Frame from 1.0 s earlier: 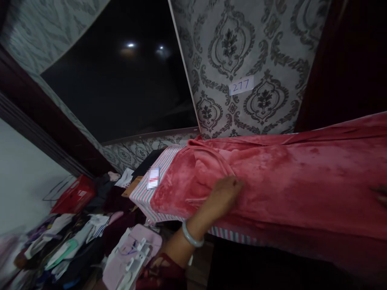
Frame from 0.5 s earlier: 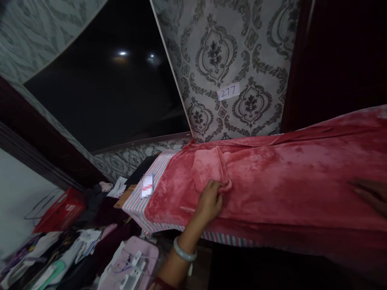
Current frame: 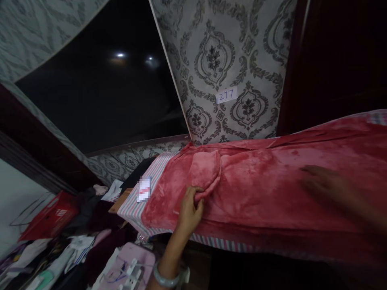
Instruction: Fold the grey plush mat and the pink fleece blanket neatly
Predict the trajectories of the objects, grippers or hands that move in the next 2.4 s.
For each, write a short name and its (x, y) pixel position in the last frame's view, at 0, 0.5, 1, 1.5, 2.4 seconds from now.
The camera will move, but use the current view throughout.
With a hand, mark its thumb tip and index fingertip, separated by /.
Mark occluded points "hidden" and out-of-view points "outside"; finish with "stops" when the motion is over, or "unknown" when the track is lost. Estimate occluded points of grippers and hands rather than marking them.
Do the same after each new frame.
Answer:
pink fleece blanket: (290, 181) (253, 180) (217, 187) (214, 184) (209, 191)
left hand: (199, 200)/(203, 193) (193, 201)/(198, 191) (144, 188)/(144, 185) (138, 196)/(138, 195) (144, 201)/(144, 205)
right hand: (304, 177)/(299, 173) (218, 170)/(211, 159) (183, 152)/(176, 150) (169, 161)/(166, 163) (182, 156)/(183, 157)

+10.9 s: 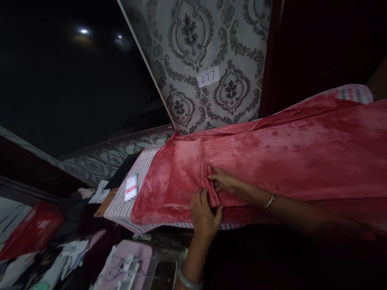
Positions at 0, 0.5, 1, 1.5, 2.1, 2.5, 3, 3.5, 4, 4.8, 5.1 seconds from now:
pink fleece blanket: (281, 165) (275, 162) (276, 158) (281, 160) (285, 161) (278, 162) (279, 165) (276, 159) (273, 155) (279, 157) (272, 157)
left hand: (216, 201)/(207, 189) (199, 204)/(205, 193) (214, 196)/(222, 184) (229, 197)/(236, 185) (245, 198)/(246, 186) (208, 184)/(202, 171) (207, 192)/(200, 177) (215, 195)/(214, 183) (240, 196)/(243, 185) (229, 172)/(234, 166) (204, 152)/(198, 146)
right hand: (206, 179)/(204, 170) (198, 154)/(198, 153) (208, 140)/(206, 130) (217, 142)/(218, 134) (222, 145)/(220, 136) (211, 165)/(211, 150) (213, 177)/(212, 161) (222, 156)/(220, 147) (223, 148)/(221, 138) (227, 144)/(223, 136) (212, 149)/(214, 140)

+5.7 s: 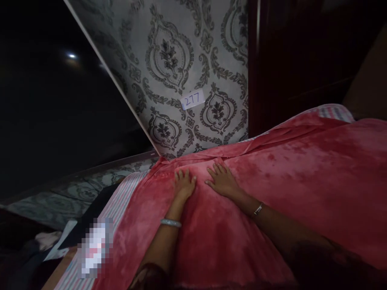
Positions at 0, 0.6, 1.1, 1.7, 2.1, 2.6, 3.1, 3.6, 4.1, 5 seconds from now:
pink fleece blanket: (281, 193) (286, 192) (297, 194) (303, 196) (318, 206) (314, 203) (295, 194) (296, 197) (289, 193) (280, 191)
left hand: (195, 179)/(188, 172) (198, 176)/(190, 171) (203, 189)/(193, 178) (207, 205)/(198, 190) (203, 232)/(198, 213) (207, 239)/(198, 217) (213, 217)/(201, 198) (212, 221)/(200, 201) (189, 196)/(188, 184) (196, 196)/(192, 185)
right hand: (206, 182)/(208, 169) (207, 178)/(212, 168) (212, 195)/(213, 178) (241, 215)/(230, 199) (268, 237)/(246, 235) (268, 228)/(252, 225) (220, 214)/(219, 192) (219, 214)/(219, 193) (206, 194)/(204, 181) (214, 177)/(216, 168)

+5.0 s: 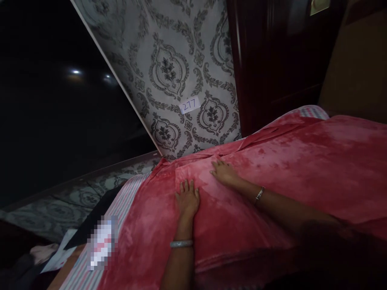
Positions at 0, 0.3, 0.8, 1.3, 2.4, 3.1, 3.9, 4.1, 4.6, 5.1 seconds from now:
pink fleece blanket: (269, 179) (268, 178) (266, 178) (267, 183) (287, 182) (292, 188) (295, 186) (298, 187) (287, 183) (279, 182)
left hand: (196, 189)/(192, 181) (196, 189)/(192, 181) (189, 181)/(187, 175) (192, 180)/(189, 174) (200, 212)/(194, 198) (201, 219)/(197, 201) unknown
right hand: (212, 172)/(213, 165) (216, 162)/(214, 158) (207, 163)/(202, 159) (204, 170)/(206, 163) (210, 205)/(209, 186) (213, 220)/(209, 201) (256, 236)/(246, 210) (234, 219)/(226, 196) (232, 216)/(226, 197) (257, 219)/(246, 198)

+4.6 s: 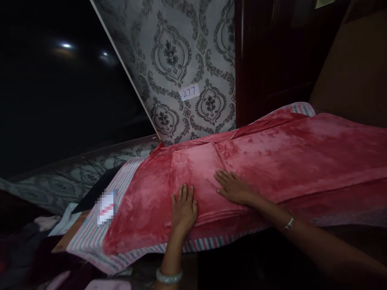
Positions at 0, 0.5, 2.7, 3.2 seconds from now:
pink fleece blanket: (263, 165) (258, 165) (229, 168) (234, 174)
right hand: (216, 190)/(213, 176) (235, 192)/(230, 177) (169, 218)/(169, 208) (191, 217)/(185, 203)

